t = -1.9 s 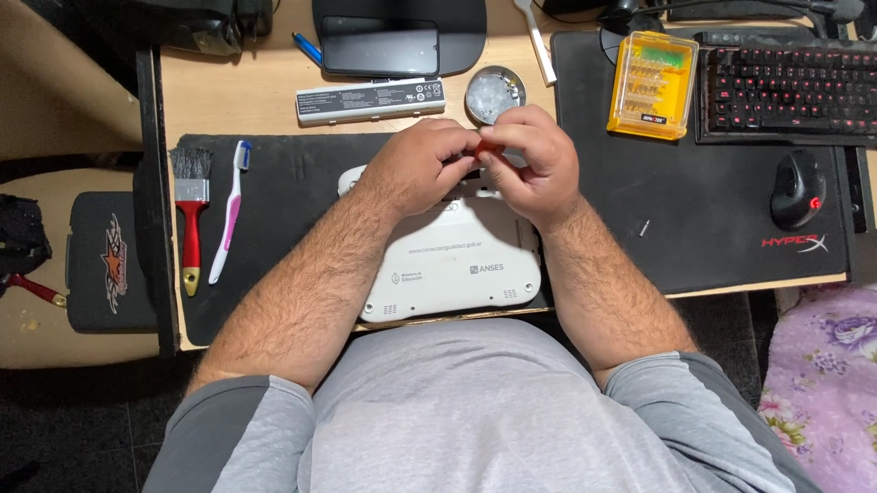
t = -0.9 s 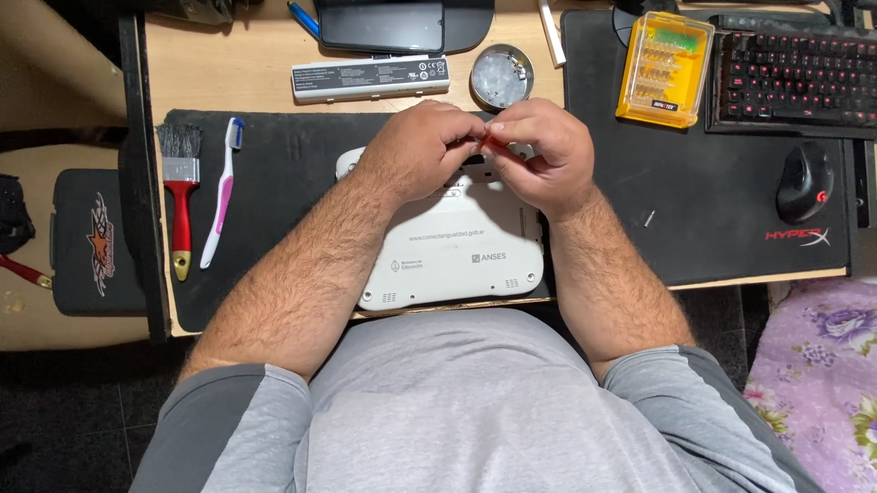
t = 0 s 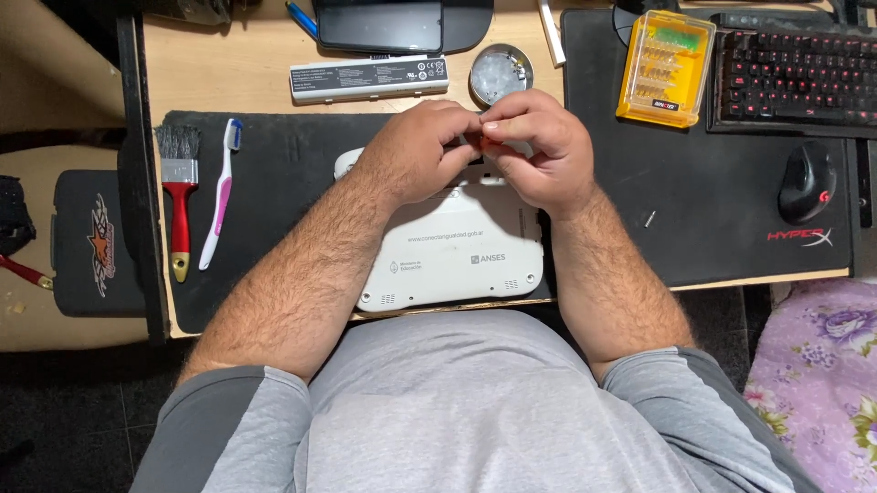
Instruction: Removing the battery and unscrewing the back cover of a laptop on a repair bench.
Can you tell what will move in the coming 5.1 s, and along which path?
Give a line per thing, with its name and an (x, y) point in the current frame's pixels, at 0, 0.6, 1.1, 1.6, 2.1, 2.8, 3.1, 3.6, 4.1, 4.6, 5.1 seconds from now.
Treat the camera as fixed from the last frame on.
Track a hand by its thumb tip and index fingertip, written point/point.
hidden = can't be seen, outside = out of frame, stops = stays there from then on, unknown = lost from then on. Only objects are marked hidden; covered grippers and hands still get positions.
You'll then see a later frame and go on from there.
left hand: (475, 151)/(484, 134) (473, 146)/(479, 143) (481, 147)/(486, 147) (483, 151)/(489, 148) (483, 158)/(481, 139) (495, 159)/(499, 141) (486, 153)/(484, 144) (481, 147)/(484, 141) (446, 141)/(455, 136) (455, 159)/(458, 147) (463, 152)/(464, 148)
right hand: (480, 142)/(482, 130) (490, 136)/(487, 127) (502, 129)/(488, 113) (497, 130)/(490, 118) (485, 139)/(484, 127) (489, 141)/(476, 123) (483, 150)/(475, 122) (494, 139)/(478, 117) (498, 135)/(483, 121) (497, 133)/(493, 122) (501, 133)/(510, 119)

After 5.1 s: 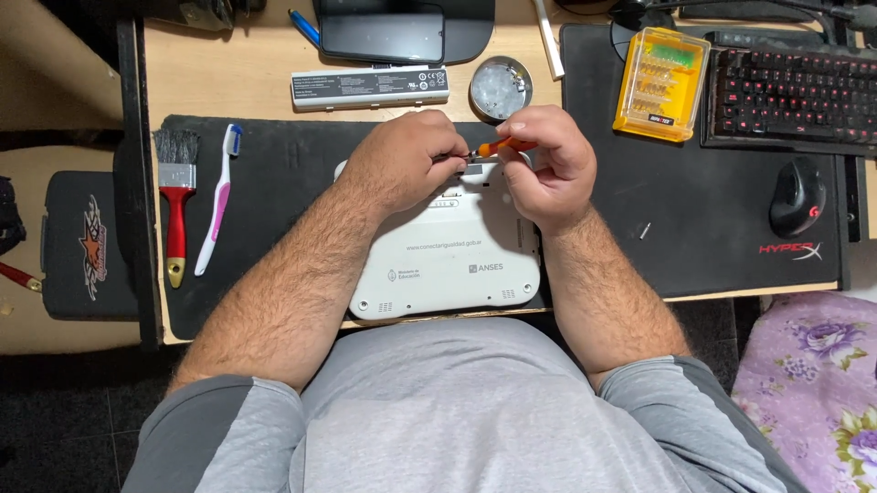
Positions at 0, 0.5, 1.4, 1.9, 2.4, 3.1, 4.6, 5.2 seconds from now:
small orange-handled screwdriver: (499, 145) (494, 170) (534, 107) (469, 149) (466, 152) (445, 160) stops
left hand: (462, 162)/(463, 159) (475, 166)/(468, 166) (426, 148)/(423, 151) (410, 162)/(417, 156) (410, 159)/(417, 156) (410, 160)/(416, 157) (410, 161)/(416, 157) (417, 163)/(423, 157)
right hand: (500, 145)/(510, 133) (467, 165)/(461, 158) (513, 99)/(511, 93) (461, 157)/(460, 148) (452, 156)/(458, 145) (440, 166)/(430, 144) (443, 160)/(442, 151) (439, 168)/(435, 156)

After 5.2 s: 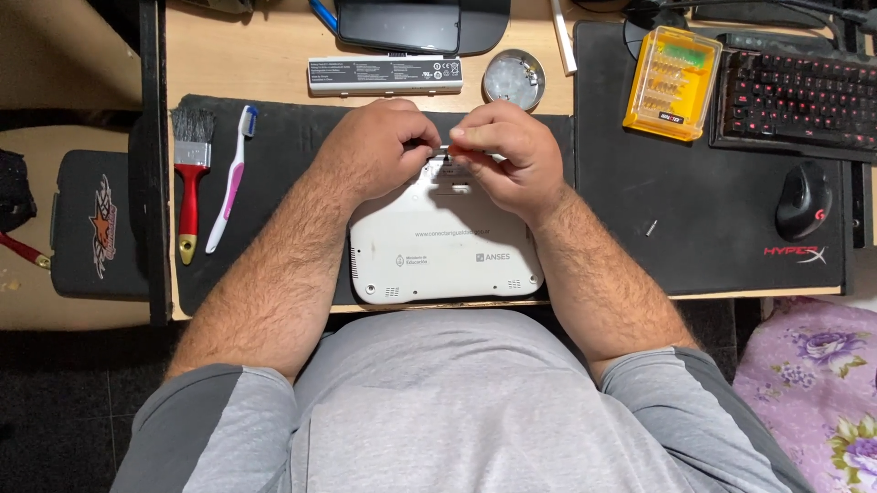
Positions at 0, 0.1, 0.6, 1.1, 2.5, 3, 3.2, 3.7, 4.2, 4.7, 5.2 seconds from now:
left hand: (429, 149)/(436, 144) (433, 149)/(438, 144) (424, 148)/(430, 147) (424, 148)/(433, 147) (463, 158)/(470, 134) (460, 150)/(454, 138) (441, 158)/(439, 133) (423, 151)/(427, 154) stops
right hand: (453, 152)/(450, 140) (451, 151)/(447, 140) (456, 146)/(455, 134) (466, 144)/(459, 122) (453, 143)/(450, 132) (455, 142)/(456, 129) (462, 138)/(448, 127) (474, 136)/(449, 128) (464, 137)/(447, 118) (460, 142)/(452, 121) (459, 141)/(446, 126)

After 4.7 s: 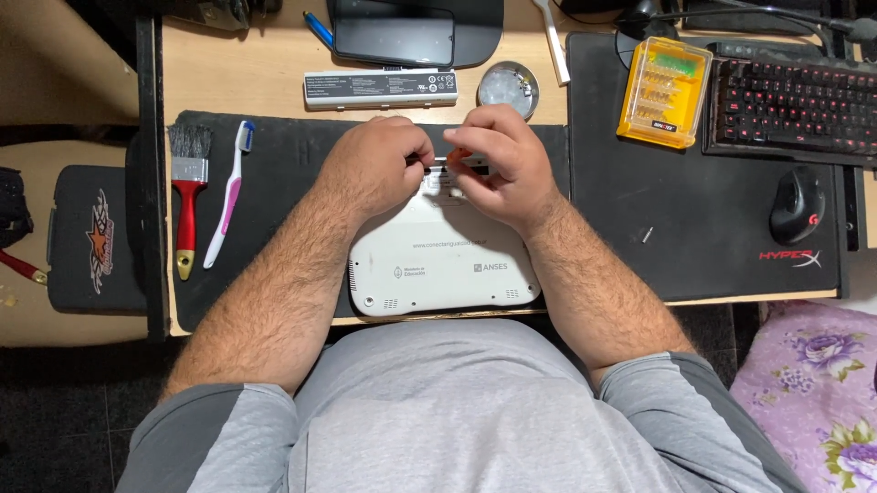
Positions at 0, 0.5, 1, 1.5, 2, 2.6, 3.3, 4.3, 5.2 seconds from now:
small orange-handled screwdriver: (458, 155) (457, 158) (469, 151) (484, 140) (509, 124) (536, 108) (496, 131) (413, 159) (408, 157)
left hand: (417, 163)/(422, 167) (418, 163)/(423, 167) (421, 164)/(422, 166) (442, 162)/(437, 161) (450, 165)/(451, 173) (433, 155)/(433, 147) (372, 151)/(392, 148) (388, 161)/(398, 157) (406, 164)/(412, 158)
right hand: (455, 155)/(446, 135) (453, 153)/(440, 140) (473, 153)/(461, 140) (489, 144)/(487, 150) (450, 165)/(443, 164) (515, 94)/(512, 101) (513, 136)/(510, 117) (408, 153)/(412, 147) (416, 145)/(404, 138)

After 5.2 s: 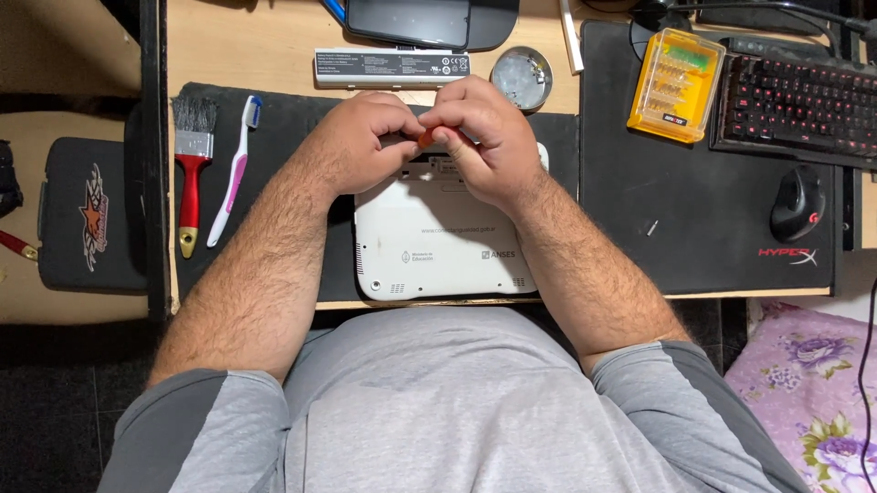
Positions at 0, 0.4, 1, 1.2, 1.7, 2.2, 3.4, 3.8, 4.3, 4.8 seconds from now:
left hand: (419, 147)/(425, 142) (432, 148)/(434, 144) (438, 154)/(432, 142) (428, 146)/(430, 141) (436, 152)/(431, 138) (434, 153)/(419, 141) (428, 154)/(422, 138) (425, 149)/(431, 142) (436, 160)/(430, 144) (432, 156)/(422, 141)
right hand: (435, 126)/(423, 119) (438, 130)/(410, 125) (430, 132)/(416, 126) (446, 127)/(419, 115) (434, 134)/(418, 121) (425, 144)/(427, 124) (420, 153)/(419, 121) (430, 136)/(416, 120) (425, 141)/(413, 131) (420, 150)/(417, 134)

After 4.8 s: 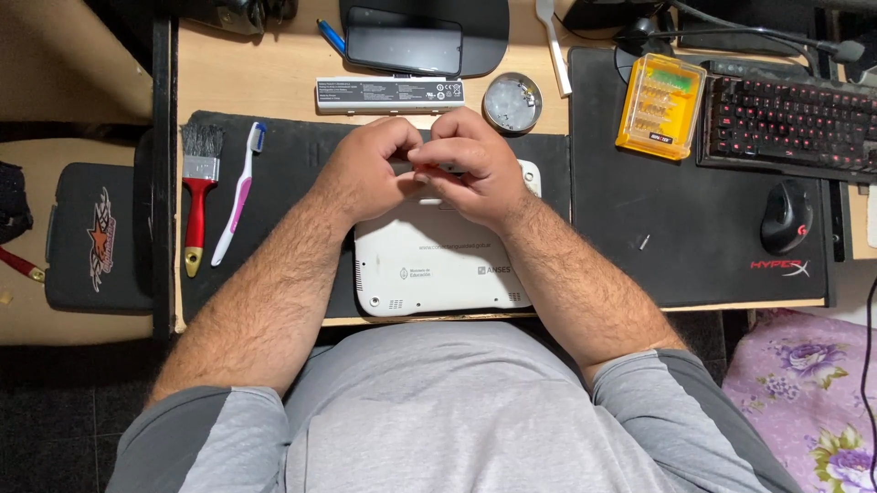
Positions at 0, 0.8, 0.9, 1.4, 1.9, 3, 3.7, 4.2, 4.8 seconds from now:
small orange-handled screwdriver: (422, 167) (444, 144) (445, 144) (431, 154) (439, 153) (438, 178) (542, 104) (523, 117) (584, 144)
left hand: (428, 176)/(418, 161) (400, 158)/(409, 150) (402, 170)/(411, 158) (401, 167)/(411, 157) (400, 166)/(412, 160) (419, 183)/(414, 176) (423, 169)/(424, 153) (423, 171)/(424, 156) (396, 149)/(420, 152)
right hand: (416, 170)/(413, 155) (435, 146)/(431, 117) (437, 146)/(433, 117) (418, 162)/(413, 141) (426, 161)/(421, 139) (415, 175)/(414, 169) (524, 98)/(521, 100) (509, 115)/(509, 109) (603, 131)/(580, 143)

